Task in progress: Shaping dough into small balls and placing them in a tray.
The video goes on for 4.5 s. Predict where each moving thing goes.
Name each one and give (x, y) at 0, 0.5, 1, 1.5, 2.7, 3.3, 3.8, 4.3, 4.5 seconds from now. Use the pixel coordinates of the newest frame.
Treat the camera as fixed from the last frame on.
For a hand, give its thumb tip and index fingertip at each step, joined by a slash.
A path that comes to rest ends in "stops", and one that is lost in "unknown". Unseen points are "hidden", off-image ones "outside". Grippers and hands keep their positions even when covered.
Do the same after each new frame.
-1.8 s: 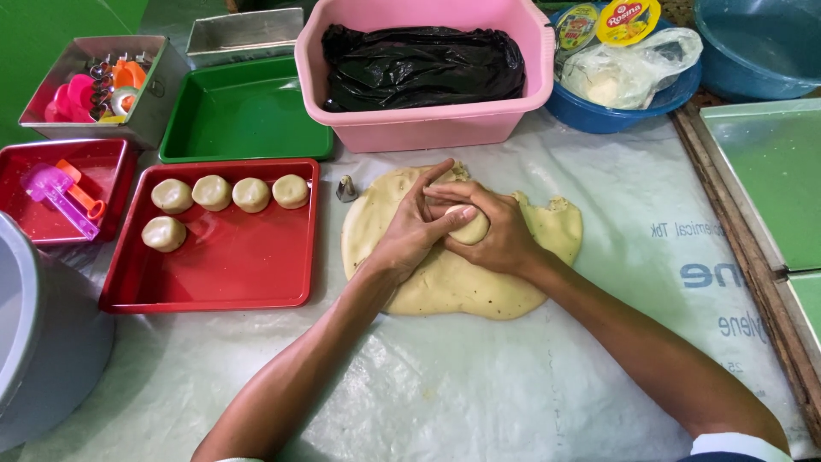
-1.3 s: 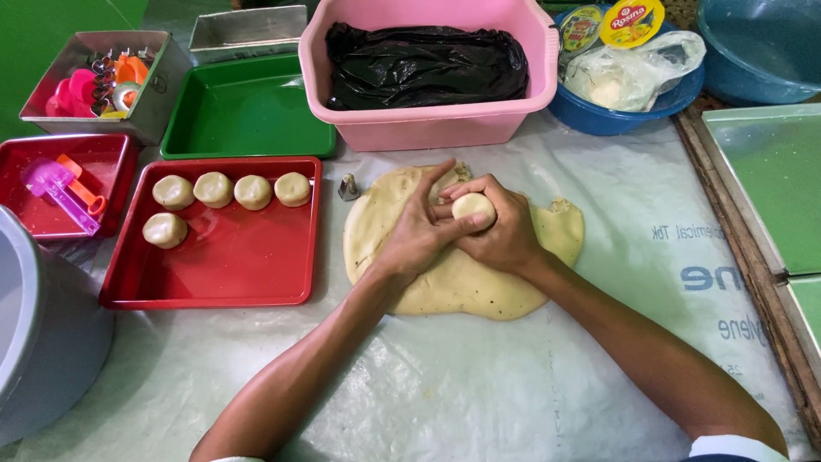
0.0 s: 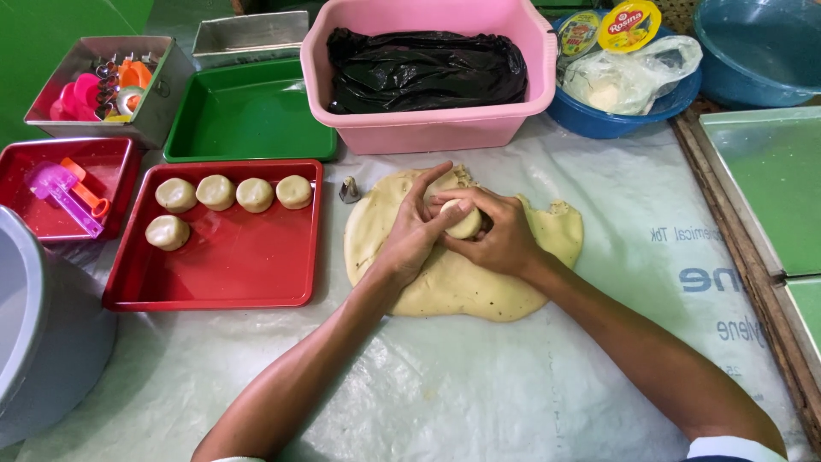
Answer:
left hand: (467, 208)/(445, 164) (484, 232)/(453, 162) (481, 224)/(454, 158) (464, 207)/(451, 163) (470, 219)/(452, 170) (480, 230)/(454, 163) (479, 233)/(455, 163) (471, 214)/(447, 162) (483, 229)/(455, 160)

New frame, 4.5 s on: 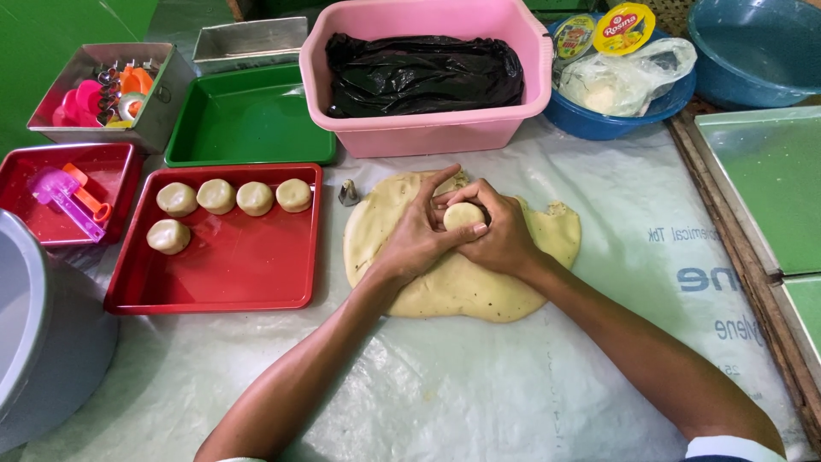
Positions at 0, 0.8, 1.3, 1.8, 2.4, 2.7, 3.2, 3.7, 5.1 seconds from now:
small round dough ball: (463, 219) (460, 213) (492, 177) (281, 175) (211, 232) (212, 231) (210, 224) stops
left hand: (481, 231)/(453, 163) (469, 213)/(422, 163) (416, 196)/(432, 183) (442, 210)/(457, 214) (451, 209)/(447, 180) (457, 214)/(453, 186) (467, 228)/(467, 198) (467, 202)/(474, 180) (453, 208)/(461, 194)
right hand: (445, 227)/(447, 202) (448, 225)/(442, 191) (468, 177)/(464, 155) (262, 227)/(225, 169) (194, 259)/(187, 227) (192, 257)/(178, 219) (297, 207)/(283, 192) (509, 172)/(511, 166) (477, 186)/(478, 176)

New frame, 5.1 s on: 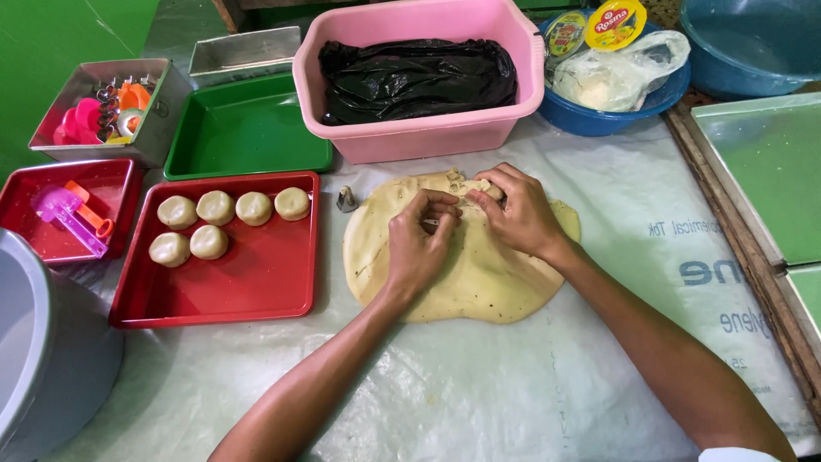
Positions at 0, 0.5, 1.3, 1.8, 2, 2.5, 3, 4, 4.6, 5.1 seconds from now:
small lump of dough: (488, 190) (480, 193) (484, 192) (491, 186) (496, 183) (508, 186) (490, 196) (529, 178) (543, 184) (447, 203)
left hand: (447, 218)/(455, 204) (451, 216)/(457, 206) (451, 217)/(458, 207) (452, 217)/(458, 208) (451, 217)/(459, 207) (452, 219)/(459, 208) (451, 217)/(458, 210) (453, 219)/(463, 212) (454, 218)/(460, 210) (423, 184)/(440, 168)
right hand: (471, 194)/(472, 184) (462, 204)/(469, 180) (472, 200)/(467, 188) (477, 189)/(473, 183) (480, 185)/(475, 180) (477, 177)/(487, 188) (462, 190)/(482, 199) (515, 144)/(516, 189) (552, 126)/(557, 173) (477, 196)/(450, 173)

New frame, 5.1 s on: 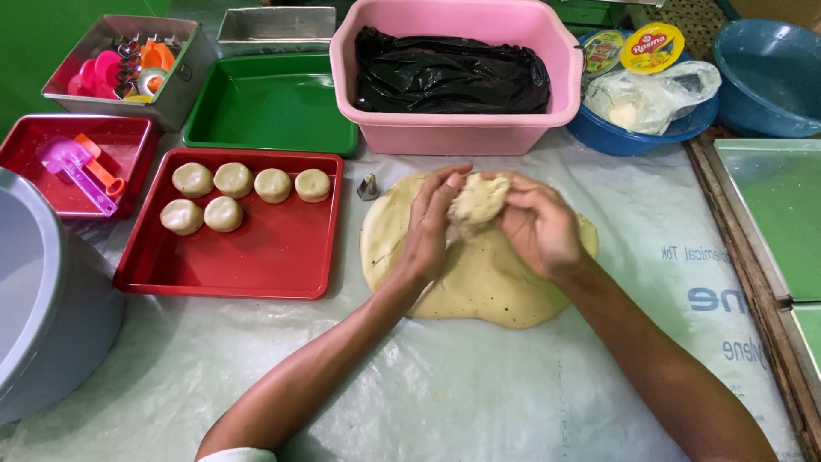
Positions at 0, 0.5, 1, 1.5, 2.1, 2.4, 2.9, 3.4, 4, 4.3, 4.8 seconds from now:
small lump of dough: (478, 200) (452, 199) (464, 225) (467, 222) (464, 224) stops
tiny scrap of dough: hidden hidden (543, 217) (542, 217) (558, 180) (525, 174) (493, 186) (516, 168) (518, 162) (512, 177) (526, 160)
left hand: (462, 178)/(475, 165) (485, 196)/(484, 173) (482, 191)/(488, 225) (487, 196)/(481, 235) (481, 191)/(489, 213) (483, 194)/(490, 215) (481, 193)/(486, 213) stops
right hand: (509, 197)/(484, 171) (481, 212)/(483, 175) (547, 239)/(539, 212) (548, 223)/(534, 217) (550, 185)/(543, 178) (526, 184)/(523, 163) (507, 189)/(503, 197) (522, 174)/(518, 168) (522, 168)/(518, 164) (518, 180)/(512, 178) (533, 163)/(525, 155)

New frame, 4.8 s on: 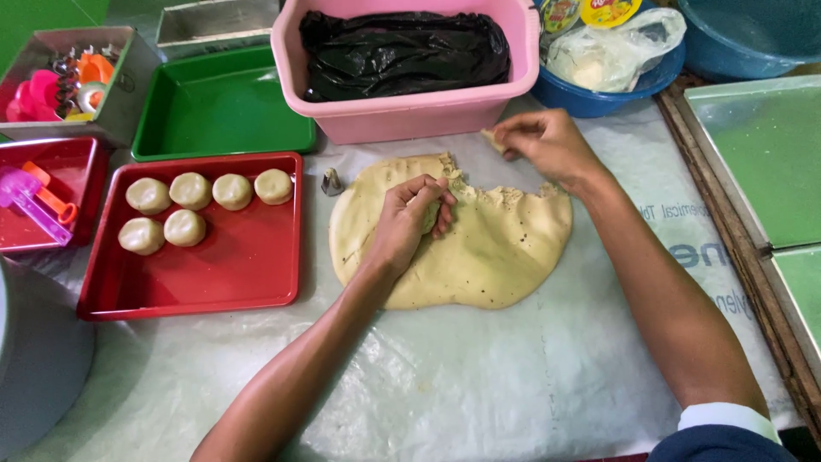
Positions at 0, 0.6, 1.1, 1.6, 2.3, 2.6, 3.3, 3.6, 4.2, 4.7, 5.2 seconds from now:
small lump of dough: (430, 214) (433, 213) (418, 207) (424, 202) (419, 211) (434, 210) (504, 200) (480, 193) (424, 205) (411, 202) (436, 191)
tiny scrap of dough: (494, 140) (471, 168) (464, 162) hidden hidden hidden hidden hidden hidden hidden hidden
left hand: (445, 183)/(454, 202) (449, 185)/(456, 202) (415, 167)/(445, 175) (448, 188)/(445, 161) (408, 174)/(444, 187) (392, 170)/(448, 154) (394, 166)/(456, 169) (405, 169)/(448, 159) (438, 184)/(444, 158) (405, 172)/(426, 158) (446, 191)/(435, 159)
right hand: (501, 142)/(492, 134) (469, 172)/(464, 166) (480, 166)/(466, 155) (449, 202)/(446, 171) (442, 174)/(443, 165) (406, 218)/(408, 171) (478, 157)/(485, 226) (479, 145)/(462, 185) (451, 169)/(440, 152) (434, 205)/(427, 158) (426, 211)/(424, 176)

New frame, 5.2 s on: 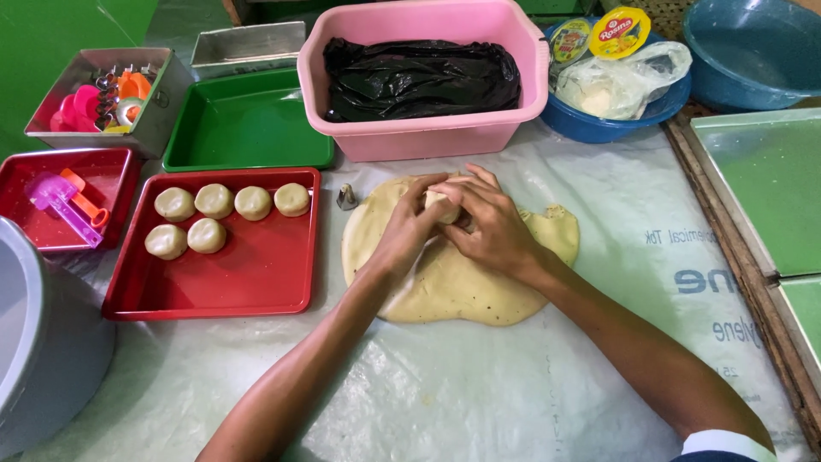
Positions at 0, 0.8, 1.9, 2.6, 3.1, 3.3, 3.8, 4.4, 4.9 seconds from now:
small lump of dough: (444, 203) (448, 206) (433, 206) (438, 217) (450, 217) (452, 220) (457, 224) (454, 213) (454, 221)
left hand: (454, 202)/(443, 172) (454, 207)/(437, 169) (456, 211)/(438, 167) (452, 204)/(438, 170) (453, 212)/(429, 172) (448, 206)/(432, 177) (464, 231)/(435, 169) (456, 219)/(431, 162) (446, 204)/(432, 171)
right hand: (433, 221)/(433, 188) (442, 226)/(438, 183) (433, 229)/(434, 195) (426, 242)/(425, 194) (433, 236)/(446, 203) (428, 236)/(445, 207) (436, 235)/(435, 208) (433, 237)/(435, 189) (423, 235)/(442, 200)

